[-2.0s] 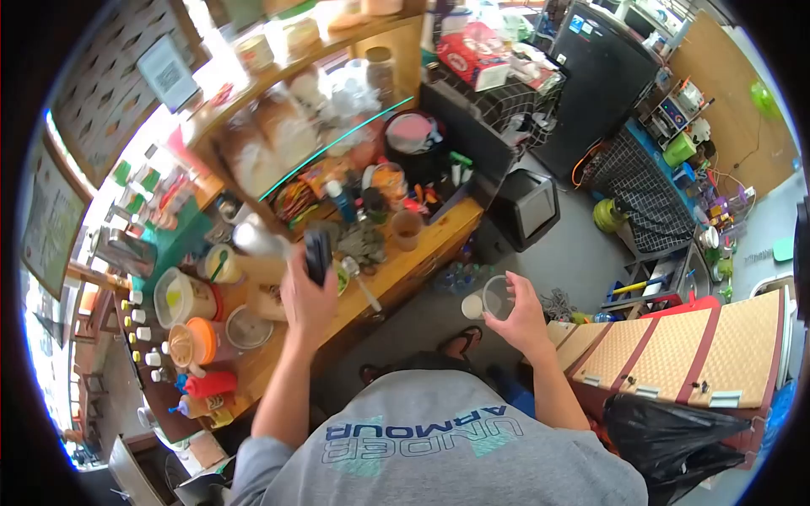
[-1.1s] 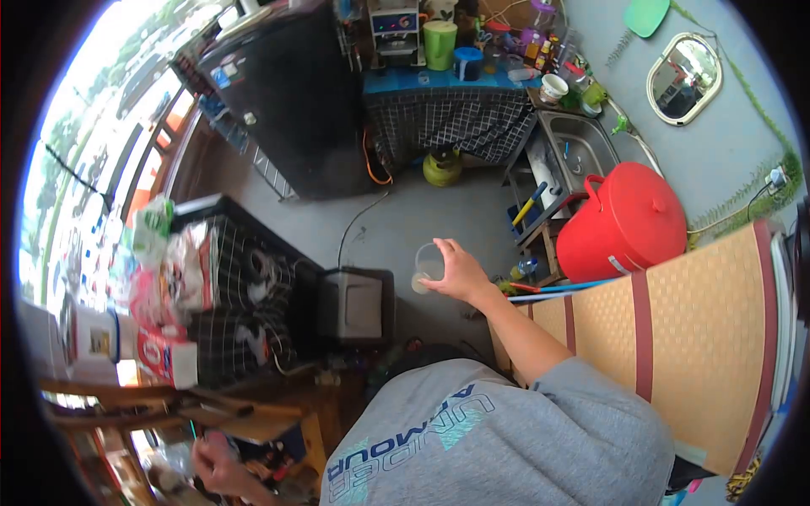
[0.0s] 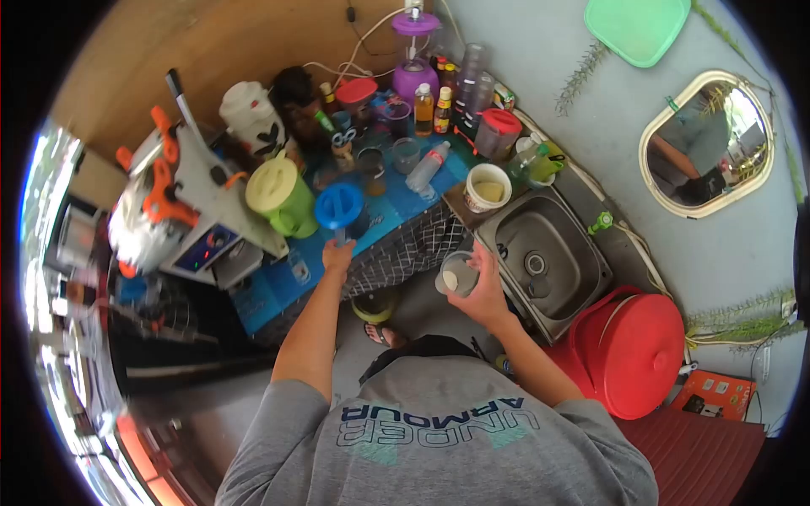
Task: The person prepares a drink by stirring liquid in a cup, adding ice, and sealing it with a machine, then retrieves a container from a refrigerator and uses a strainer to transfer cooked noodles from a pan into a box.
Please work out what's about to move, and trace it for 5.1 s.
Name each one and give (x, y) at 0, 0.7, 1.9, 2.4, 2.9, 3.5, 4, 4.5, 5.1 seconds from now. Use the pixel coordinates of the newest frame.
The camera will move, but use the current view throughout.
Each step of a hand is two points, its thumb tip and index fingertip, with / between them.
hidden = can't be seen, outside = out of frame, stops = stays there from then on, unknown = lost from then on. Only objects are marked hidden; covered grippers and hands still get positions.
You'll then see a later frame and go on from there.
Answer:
clear plastic cup: (457, 276) (372, 196) (369, 200) (367, 203) (366, 207) (365, 203) (361, 206) (354, 210) (373, 189)
clear pitcher with blue lid: (342, 210) (337, 203) (339, 183) (337, 182) (335, 176) (337, 180) (335, 186) (325, 206) (335, 232)
left hand: (348, 239)/(340, 239) (317, 233)/(313, 236) (316, 207)/(312, 209) (315, 203)/(311, 205) (310, 195)/(308, 195) (318, 194)/(316, 197) (318, 202)/(317, 204) (309, 231)/(301, 230) (341, 255)/(342, 264)
right hand: (448, 292)/(478, 242) (377, 215)/(369, 176) (374, 214)/(361, 187) (373, 217)/(362, 190) (371, 220)/(363, 194) (366, 219)/(357, 190) (363, 223)/(352, 197) (359, 225)/(346, 201) (374, 204)/(367, 178)

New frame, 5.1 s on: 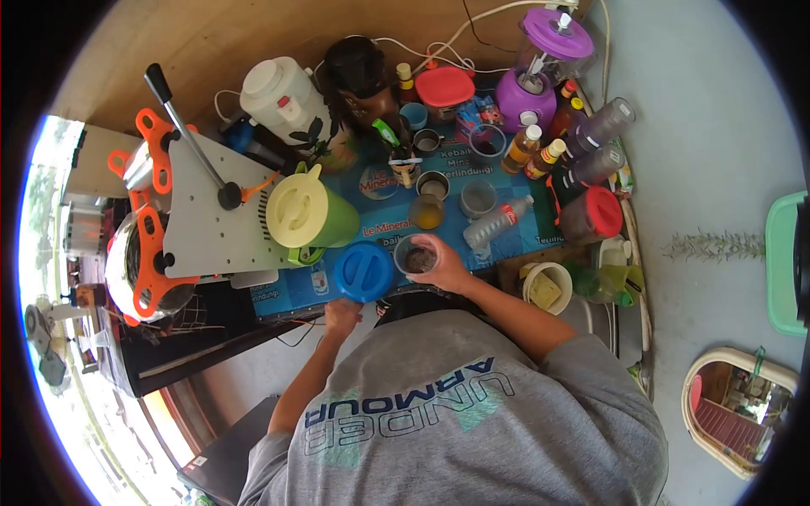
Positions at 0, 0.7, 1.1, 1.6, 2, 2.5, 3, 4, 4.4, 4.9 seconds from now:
clear plastic cup: (416, 257) (331, 144) (311, 137) (333, 140) (488, 184) (517, 200) (523, 214) (485, 198) (305, 305) (198, 430)
clear pitcher with blue lid: (363, 272) (384, 236) stops
metal spoon: hidden hidden hidden hidden hidden hidden hidden (389, 114) (274, 340) (191, 443)
left hand: (361, 302)/(360, 310) (299, 73)/(265, 63) (306, 78)/(272, 67) (257, 73)/(248, 70) (385, 152)/(377, 149) (387, 144)/(377, 145) (408, 133)/(406, 133) (337, 107)/(341, 104) (247, 336)/(243, 334) (181, 442)/(180, 435)
right hand: (411, 278)/(415, 238) (320, 167)/(337, 127) (304, 158)/(324, 121) (322, 163)/(341, 121) (466, 208)/(495, 160) (497, 222)/(522, 177) (505, 238)/(527, 192) (462, 225)/(490, 172) (298, 343)/(288, 271) (200, 450)/(174, 408)

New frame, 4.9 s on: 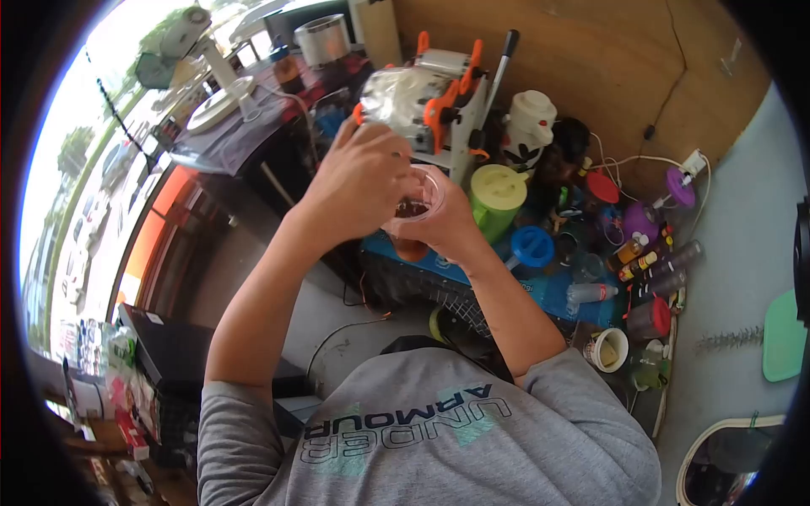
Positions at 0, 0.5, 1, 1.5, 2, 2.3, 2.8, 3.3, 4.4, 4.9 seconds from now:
clear plastic cup: (413, 207) (358, 234) (378, 242) (393, 234) (389, 226) (385, 226) (382, 229) (380, 233) (344, 196) (339, 194)
metal spoon: (408, 202) (345, 228) (371, 241) (388, 228) (377, 215) (375, 218) (373, 224) (372, 228) (328, 187) (313, 180)
left hand: (405, 188)/(401, 186) (338, 215)/(333, 215) (359, 225)/(352, 227) (386, 222)/(381, 223) (365, 201)/(356, 204) (359, 198)/(350, 202) (360, 201)/(353, 210) (363, 212)/(354, 218) (320, 157)/(312, 162) (315, 156)/(307, 165)
right hand: (385, 224)/(396, 175) (335, 250)/(342, 196) (356, 264)/(362, 211) (372, 257)/(376, 203) (371, 247)/(375, 197) (366, 248)/(369, 199) (363, 253)/(363, 204) (363, 256)/(364, 205) (318, 222)/(325, 161) (313, 217)/(319, 159)

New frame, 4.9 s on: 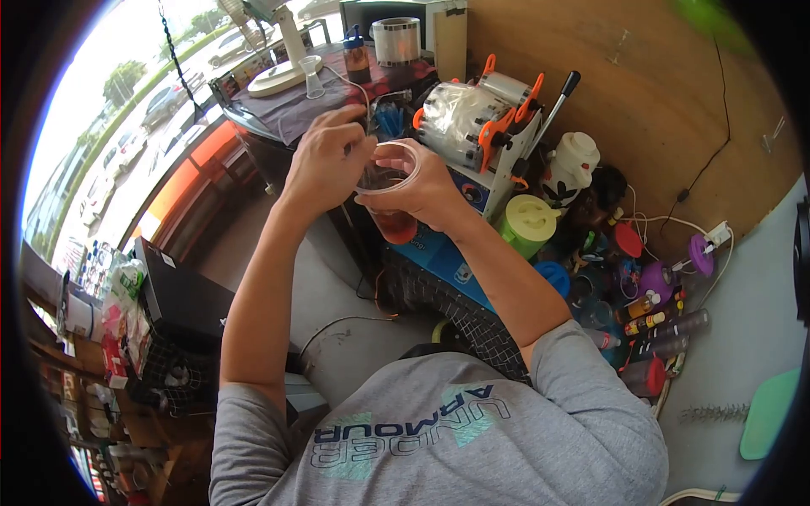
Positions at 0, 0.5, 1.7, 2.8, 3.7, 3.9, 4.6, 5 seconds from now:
clear plastic cup: (390, 187) (385, 185) (347, 212) (345, 232) (365, 227) (370, 228) (374, 233) (407, 235)
metal spoon: (370, 168) (365, 162) (338, 193) (332, 213) (353, 205) (353, 203) (366, 212) (399, 215)
left hand: (378, 147)/(367, 153) (357, 132)/(346, 140) (326, 163)/(317, 172) (334, 194)/(332, 198) (349, 170)/(351, 160) (354, 170)/(358, 158) (372, 189)/(369, 192) (408, 203)/(402, 203)
right hand: (362, 202)/(378, 151) (359, 201)/(373, 151) (317, 227)/(332, 167) (314, 248)/(335, 183) (335, 237)/(361, 174) (338, 237)/(365, 174) (342, 242)/(369, 179) (378, 243)/(404, 189)

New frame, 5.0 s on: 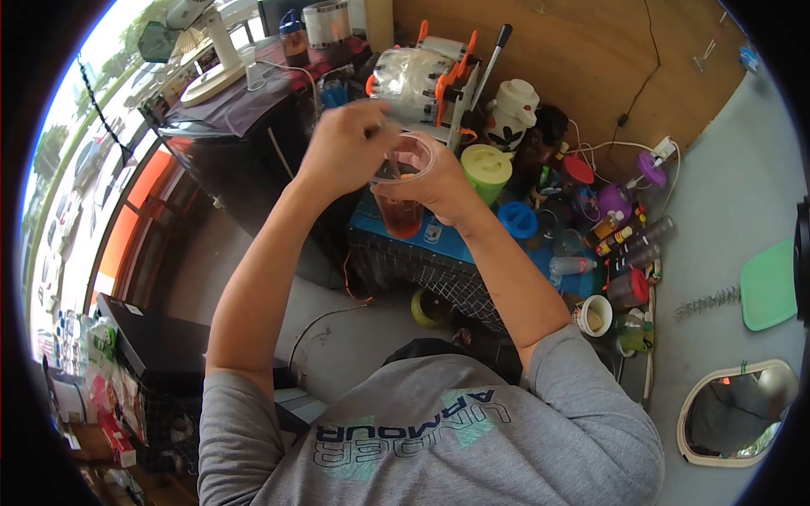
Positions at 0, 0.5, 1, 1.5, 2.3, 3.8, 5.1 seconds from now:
clear plastic cup: (401, 181) (521, 182) (651, 238) (698, 271) (720, 270) (715, 254) (708, 238)
metal spoon: (391, 162) (515, 156) (657, 213) (704, 252) (726, 252) (724, 238) (709, 215)
left hand: (400, 146)/(390, 151) (520, 139)/(509, 134) (676, 184)/(666, 175) (714, 241)/(706, 237) (739, 249)/(732, 242) (734, 234)/(725, 232) (722, 208)/(715, 207)
right hand: (376, 192)/(386, 140) (502, 186)/(511, 137) (645, 239)/(651, 201) (696, 265)/(704, 241) (718, 260)/(727, 250) (720, 245)/(725, 230) (708, 228)/(714, 211)

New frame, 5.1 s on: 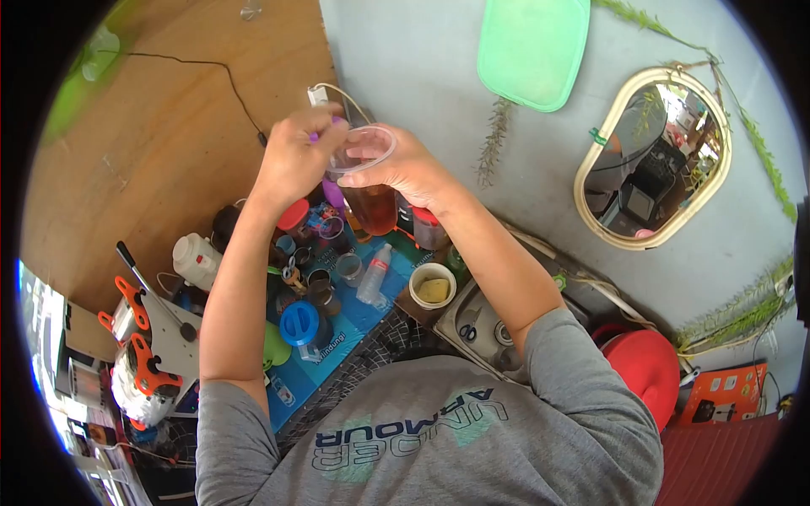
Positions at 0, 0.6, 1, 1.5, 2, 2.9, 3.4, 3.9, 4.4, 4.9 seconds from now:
clear plastic cup: (367, 177) (383, 186) (381, 182) (370, 182) (352, 198) (333, 305) (317, 301) (305, 285) (358, 290) (508, 382)
metal spoon: (339, 156) (370, 159) (357, 160) hidden hidden (313, 302) (304, 299) (280, 274) hidden hidden
left hand: (340, 125)/(338, 133) (372, 129)/(365, 145) (351, 116)/(341, 128) (363, 139)/(350, 152) (328, 173)/(319, 181) (318, 304)/(313, 304) (309, 301)/(305, 300) (273, 270)/(268, 272) (267, 246)/(263, 249) (278, 260)/(272, 254)
right hand: (345, 182)/(343, 139) (360, 185)/(354, 146) (359, 185)/(354, 145) (351, 182)/(346, 143) (336, 211)/(332, 173) (330, 328)/(324, 287) (310, 322)/(307, 284) (300, 304)/(299, 268) (347, 307)/(358, 274) (486, 394)/(521, 362)

